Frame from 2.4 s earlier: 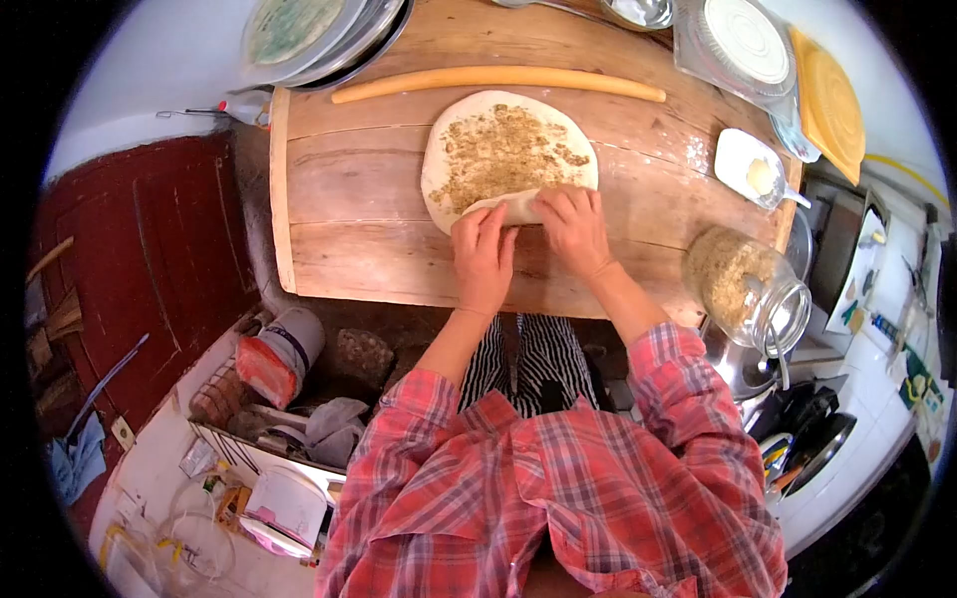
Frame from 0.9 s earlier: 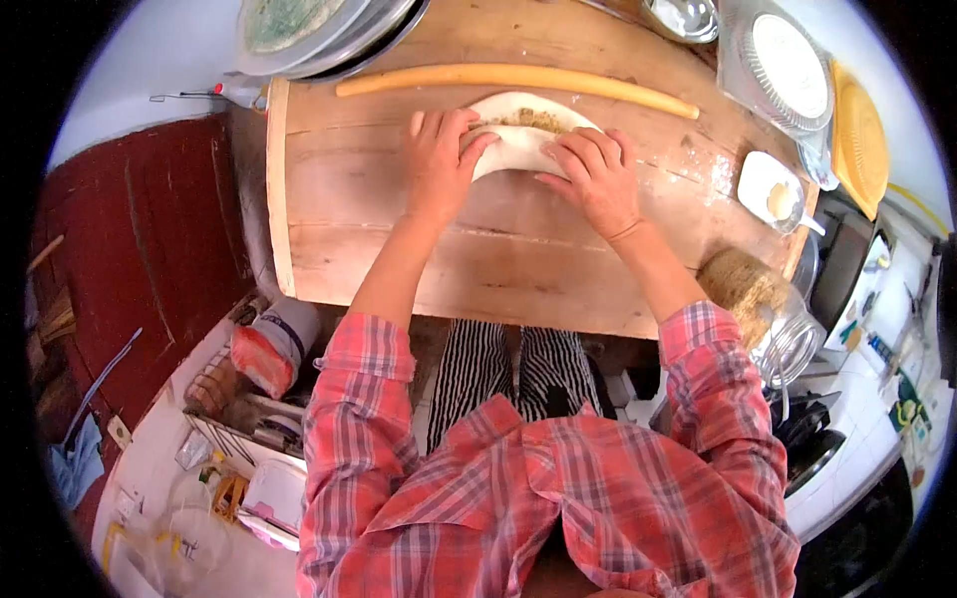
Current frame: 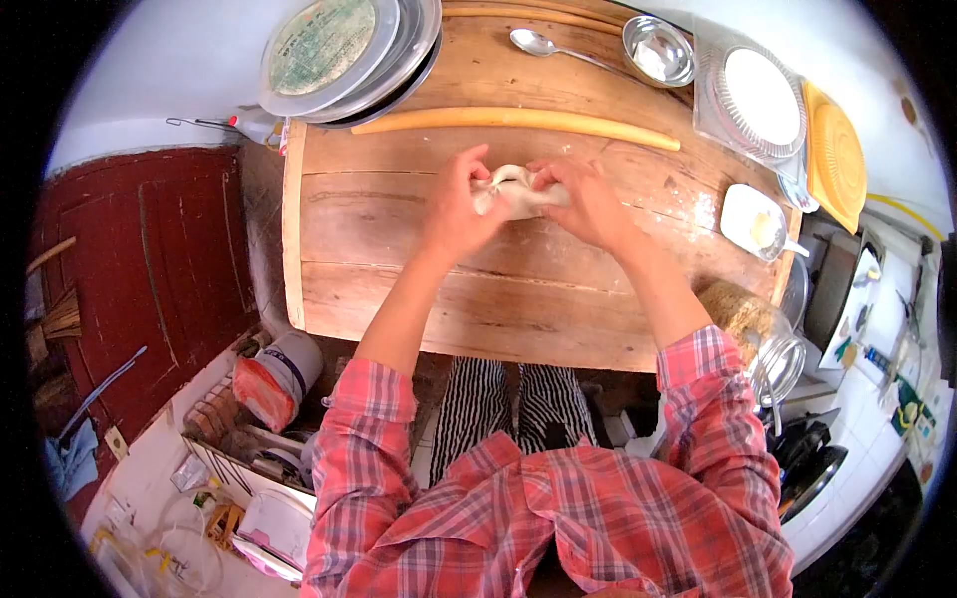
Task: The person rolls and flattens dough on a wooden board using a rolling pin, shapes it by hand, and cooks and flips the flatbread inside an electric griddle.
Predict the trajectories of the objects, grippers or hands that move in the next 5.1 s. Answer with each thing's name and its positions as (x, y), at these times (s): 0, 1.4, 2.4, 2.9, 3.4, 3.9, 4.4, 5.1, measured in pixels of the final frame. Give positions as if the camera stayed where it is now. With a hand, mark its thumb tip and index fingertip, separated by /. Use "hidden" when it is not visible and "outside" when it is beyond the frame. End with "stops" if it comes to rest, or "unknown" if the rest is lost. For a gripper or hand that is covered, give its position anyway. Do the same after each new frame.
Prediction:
filled dough: (517, 194) (532, 218) (540, 228) (559, 222) (554, 223) (545, 223) (549, 226) (553, 226)
left hand: (510, 195)/(500, 168) (482, 248)/(463, 198) (597, 259)/(631, 209) (579, 243)/(589, 204) (572, 245)/(580, 210) (571, 248)/(576, 209) (573, 254)/(585, 221) (592, 270)/(633, 220)
right hand: (541, 209)/(534, 181) (579, 251)/(585, 202) (620, 265)/(633, 250) (639, 260)/(635, 242) (640, 264)/(638, 241) (628, 265)/(630, 247) (596, 253)/(598, 242) (611, 288)/(630, 270)

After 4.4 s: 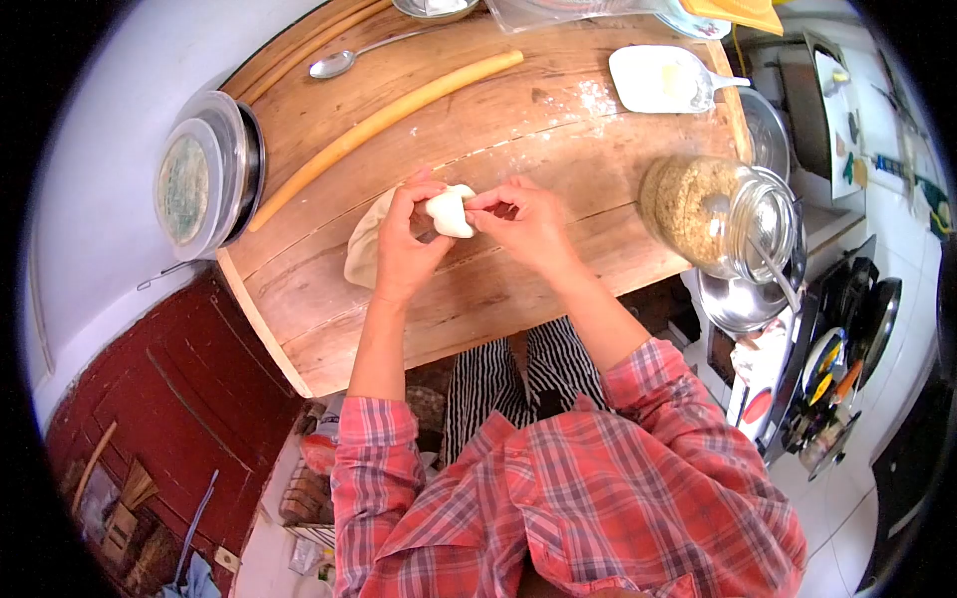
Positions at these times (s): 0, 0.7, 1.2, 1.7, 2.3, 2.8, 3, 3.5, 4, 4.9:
filled dough: (411, 218) (412, 218) (408, 212) (399, 209) (402, 213) (409, 205) (405, 144) (431, 148) (449, 187) (478, 262)
left hand: (455, 226)/(441, 192) (483, 230)/(483, 163) (398, 278)/(346, 235) (370, 239)/(344, 225) (364, 260)/(355, 250) (380, 242)/(352, 223) (369, 189)/(349, 163) (397, 193)/(383, 150) (414, 244)/(404, 202) (482, 290)/(468, 247)
right hand: (471, 214)/(470, 202) (520, 235)/(530, 205) (455, 219)/(450, 174) (445, 198)/(448, 157) (454, 202)/(463, 183) (467, 211)/(437, 171) (483, 142)/(448, 110) (498, 146)/(462, 118) (531, 185)/(496, 158) (506, 263)/(493, 232)

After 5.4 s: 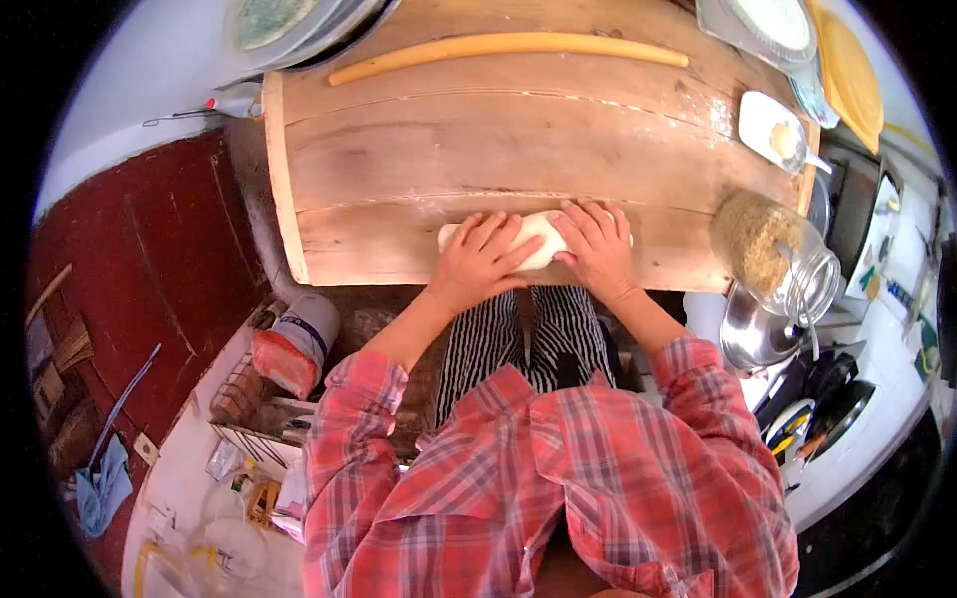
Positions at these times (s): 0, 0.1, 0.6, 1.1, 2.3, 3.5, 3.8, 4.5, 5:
filled dough: (534, 239) (533, 235) (465, 146) (462, 137) (544, 188) (522, 211) (519, 227) (567, 192) (592, 154)
left hand: (520, 271)/(544, 236) (513, 263)/(537, 226) (437, 175)/(453, 135) (450, 176)/(452, 125) (524, 201)/(539, 193) (476, 209)/(525, 201) (456, 216)/(521, 202) (581, 236)/(539, 131) (497, 177)/(545, 105)
right hand: (558, 251)/(555, 215) (556, 244)/(552, 208) (482, 154)/(478, 117) (496, 140)/(493, 99) (529, 95)/(541, 110) (512, 144)/(517, 119) (512, 242)/(505, 198) (649, 155)/(600, 126) (671, 127)/(583, 85)

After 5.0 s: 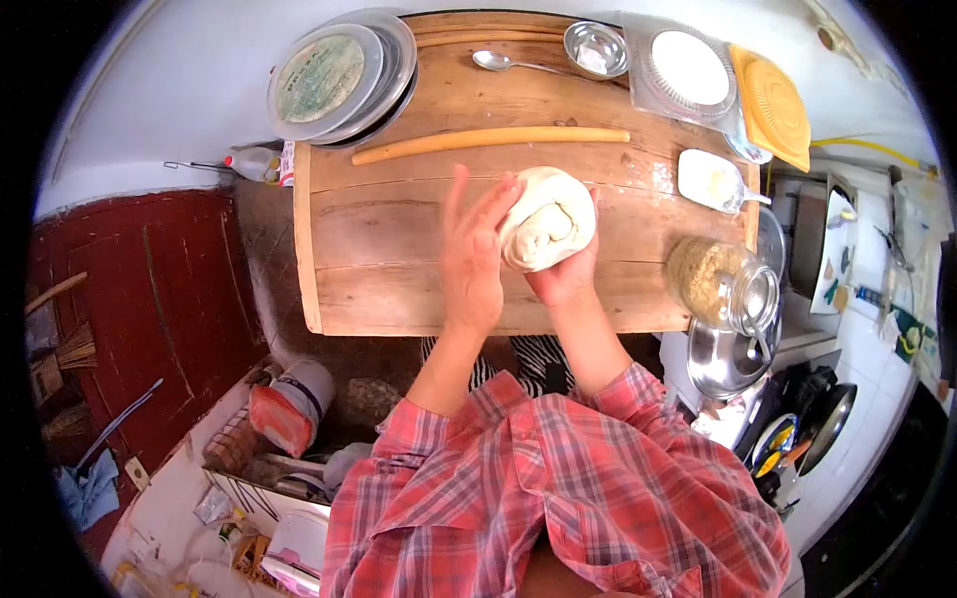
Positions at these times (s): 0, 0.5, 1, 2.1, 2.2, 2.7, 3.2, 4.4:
filled dough: (546, 218) (517, 218) (519, 218) (505, 199) (504, 198) (509, 224) (524, 244) (532, 272)
left hand: (482, 227)/(511, 186) (450, 215)/(487, 162) (474, 187)/(502, 174) (478, 194)/(471, 171) (476, 194)/(466, 171) (490, 225)/(484, 205) (511, 271)/(510, 227) (528, 297)/(537, 262)
right hand: (599, 191)/(538, 171) (568, 216)/(548, 184) (537, 220)/(523, 199) (484, 180)/(488, 159) (485, 179)/(488, 156) (499, 227)/(502, 199) (588, 215)/(584, 217) (649, 163)/(651, 161)

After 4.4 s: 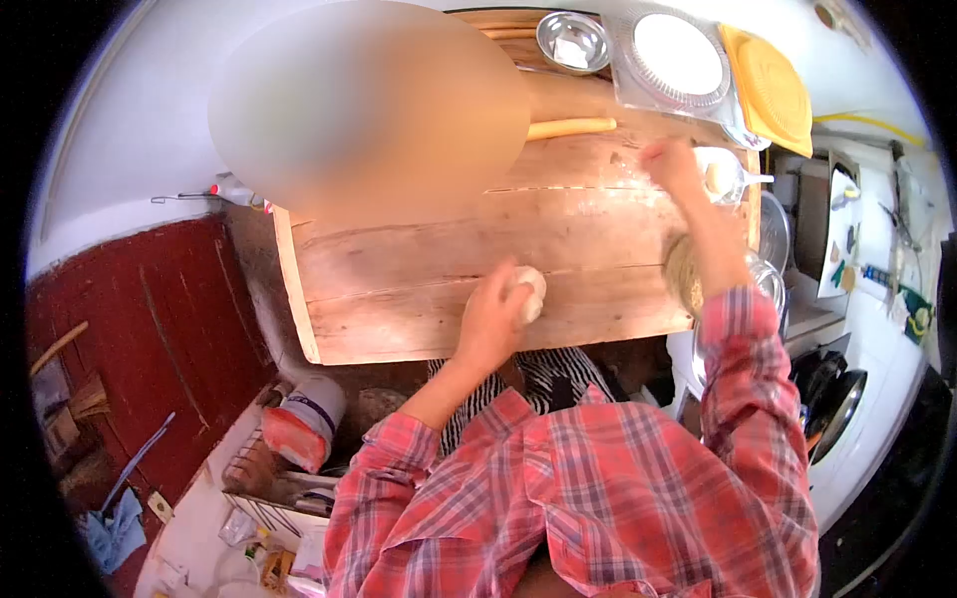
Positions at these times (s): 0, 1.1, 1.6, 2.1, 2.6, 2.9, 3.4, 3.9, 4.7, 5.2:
filled dough: (522, 295) (458, 229) (467, 224) (464, 237) (455, 231) (462, 235) (451, 232) (447, 233) (451, 239) (457, 229)
left hand: (520, 319)/(525, 285) (389, 229)/(383, 213) (420, 242)/(412, 217) (419, 227)/(425, 195) (377, 227)/(385, 204) (410, 223)/(422, 186) (378, 252)/(388, 216) (355, 281)/(368, 248) (414, 186)/(417, 158) (424, 222)/(404, 202)
right hand: (641, 162)/(643, 159) (516, 210)/(516, 206) (510, 183)/(503, 171) (490, 229)/(490, 206) (524, 220)/(506, 206) (513, 230)/(498, 221) (415, 222)/(414, 187) (410, 242)/(407, 200) (527, 261)/(523, 243) (511, 206)/(514, 182)

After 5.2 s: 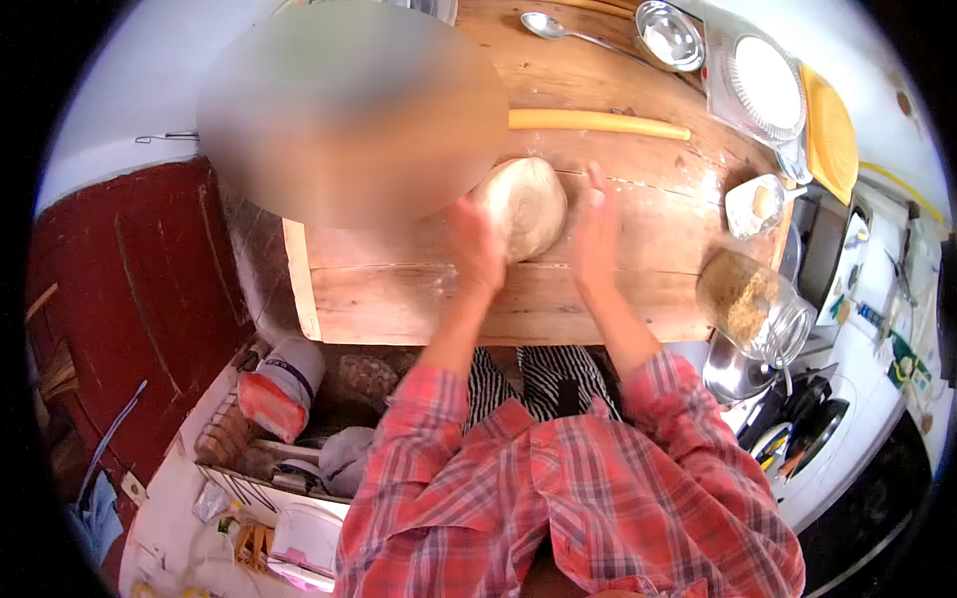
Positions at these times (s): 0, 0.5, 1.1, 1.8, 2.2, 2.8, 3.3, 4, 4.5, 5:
filled dough: (520, 209) (513, 207) (522, 224) (500, 225) (500, 225) (496, 226) (505, 228) (468, 240) (524, 239) (524, 239)
left hand: (488, 196)/(457, 165) (412, 228)/(414, 199) (522, 209)/(480, 178) (469, 249)/(449, 243) (429, 249)/(420, 243) (407, 235)/(400, 226) (517, 202)/(504, 170) (428, 269)/(441, 261) (599, 319)/(605, 317) (484, 526)/(483, 526)
right hand: (591, 196)/(591, 169) (457, 223)/(454, 180) (625, 207)/(627, 199) (742, 190)/(742, 191) (609, 224)/(609, 222) (499, 248)/(512, 198) (564, 296)/(561, 266) (451, 240)/(451, 204) (516, 194)/(518, 152) (471, 243)/(461, 224)

